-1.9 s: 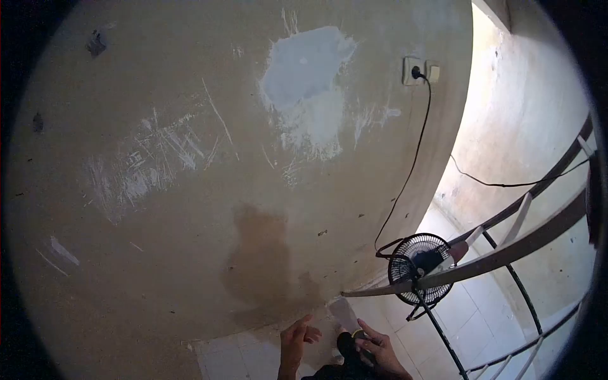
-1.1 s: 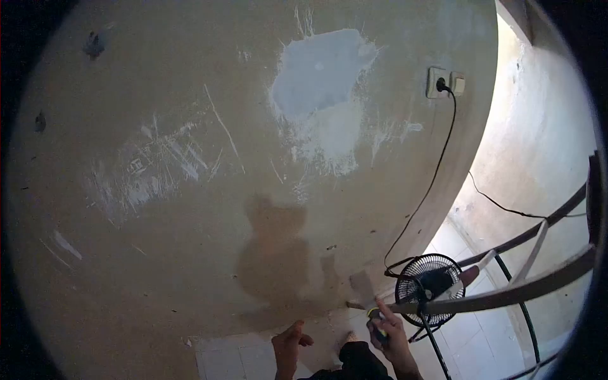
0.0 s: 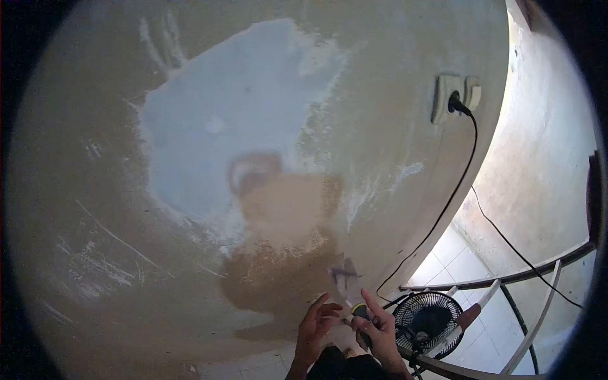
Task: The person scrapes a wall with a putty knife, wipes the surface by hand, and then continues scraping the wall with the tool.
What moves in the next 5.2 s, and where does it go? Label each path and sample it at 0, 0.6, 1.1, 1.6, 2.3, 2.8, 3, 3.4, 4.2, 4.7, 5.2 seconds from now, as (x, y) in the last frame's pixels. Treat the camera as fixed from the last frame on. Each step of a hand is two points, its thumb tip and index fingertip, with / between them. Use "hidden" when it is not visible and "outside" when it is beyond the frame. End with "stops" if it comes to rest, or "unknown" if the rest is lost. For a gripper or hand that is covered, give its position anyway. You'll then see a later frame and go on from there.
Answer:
putty knife with black and yellow handle: (355, 302) (334, 295) (323, 287) (324, 277) stops
left hand: (330, 319)/(328, 296) (309, 267)/(341, 253) (303, 252)/(344, 251) (307, 246)/(344, 254) (301, 243)/(343, 254) (300, 244)/(343, 258) (300, 244)/(342, 258) (304, 243)/(344, 255) (302, 243)/(345, 254) (304, 244)/(346, 255) (302, 242)/(347, 249)
right hand: (357, 322)/(362, 296) (335, 318)/(347, 291) (322, 311)/(317, 304) (329, 299)/(325, 306) (327, 299)/(320, 300) (328, 299)/(322, 298) (329, 298)/(323, 302) (329, 297)/(323, 299) (328, 295)/(324, 301) (335, 296)/(330, 301) (331, 297)/(325, 300)

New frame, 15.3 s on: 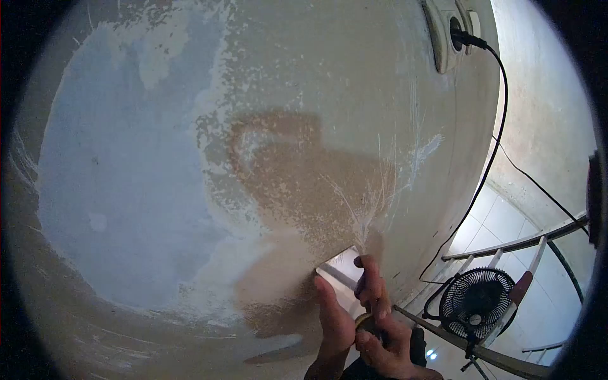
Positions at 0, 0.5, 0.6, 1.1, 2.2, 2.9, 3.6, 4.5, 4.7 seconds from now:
left hand: (306, 281)/(371, 273) (303, 282)/(369, 277) (303, 281)/(369, 275) (305, 282)/(371, 275) (303, 286)/(369, 271) (308, 277)/(370, 269) (303, 282)/(377, 263) (295, 287)/(372, 271) (297, 286)/(372, 272)
right hand: (368, 334)/(364, 333) (370, 339)/(370, 315) (364, 339)/(368, 307) (367, 333)/(362, 331) (370, 336)/(365, 332) (361, 333)/(359, 328) (366, 333)/(367, 328) (362, 333)/(360, 332) (366, 329)/(361, 328)

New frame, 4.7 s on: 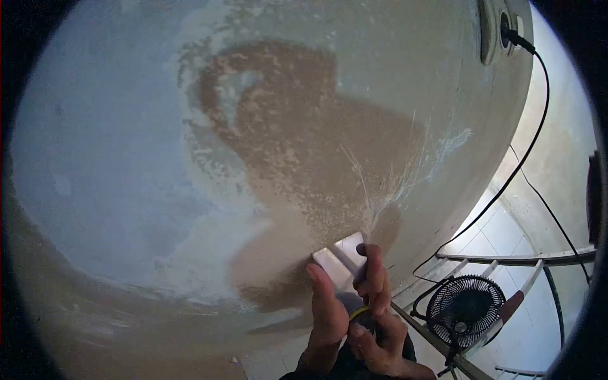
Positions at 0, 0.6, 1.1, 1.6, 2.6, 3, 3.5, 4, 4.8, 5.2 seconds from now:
left hand: (293, 274)/(376, 267) (293, 271)/(378, 262) (294, 272)/(372, 264) (285, 267)/(377, 259) (289, 267)/(376, 270) (292, 269)/(374, 271) (287, 266)/(373, 268) (293, 263)/(371, 269) (301, 263)/(372, 270) (298, 270)/(369, 273)
right hand: (359, 327)/(354, 325) (362, 329)/(363, 327) (354, 328)/(356, 325) (352, 326)/(352, 317) (352, 327)/(356, 306) (351, 330)/(352, 322) (348, 330)/(350, 321) (354, 327)/(351, 318) (350, 329)/(350, 322) (347, 330)/(347, 324)

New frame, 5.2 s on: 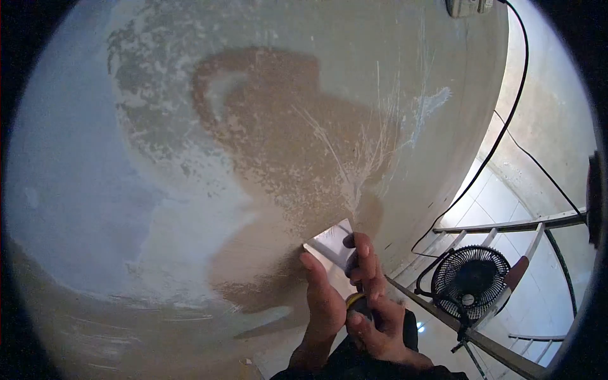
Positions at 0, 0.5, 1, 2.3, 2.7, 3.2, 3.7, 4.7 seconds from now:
left hand: (286, 262)/(363, 256) (285, 263)/(362, 256) (290, 258)/(363, 256) (287, 262)/(361, 262) (292, 259)/(358, 262) (294, 257)/(356, 263) (291, 258)/(357, 264) (299, 262)/(361, 265)

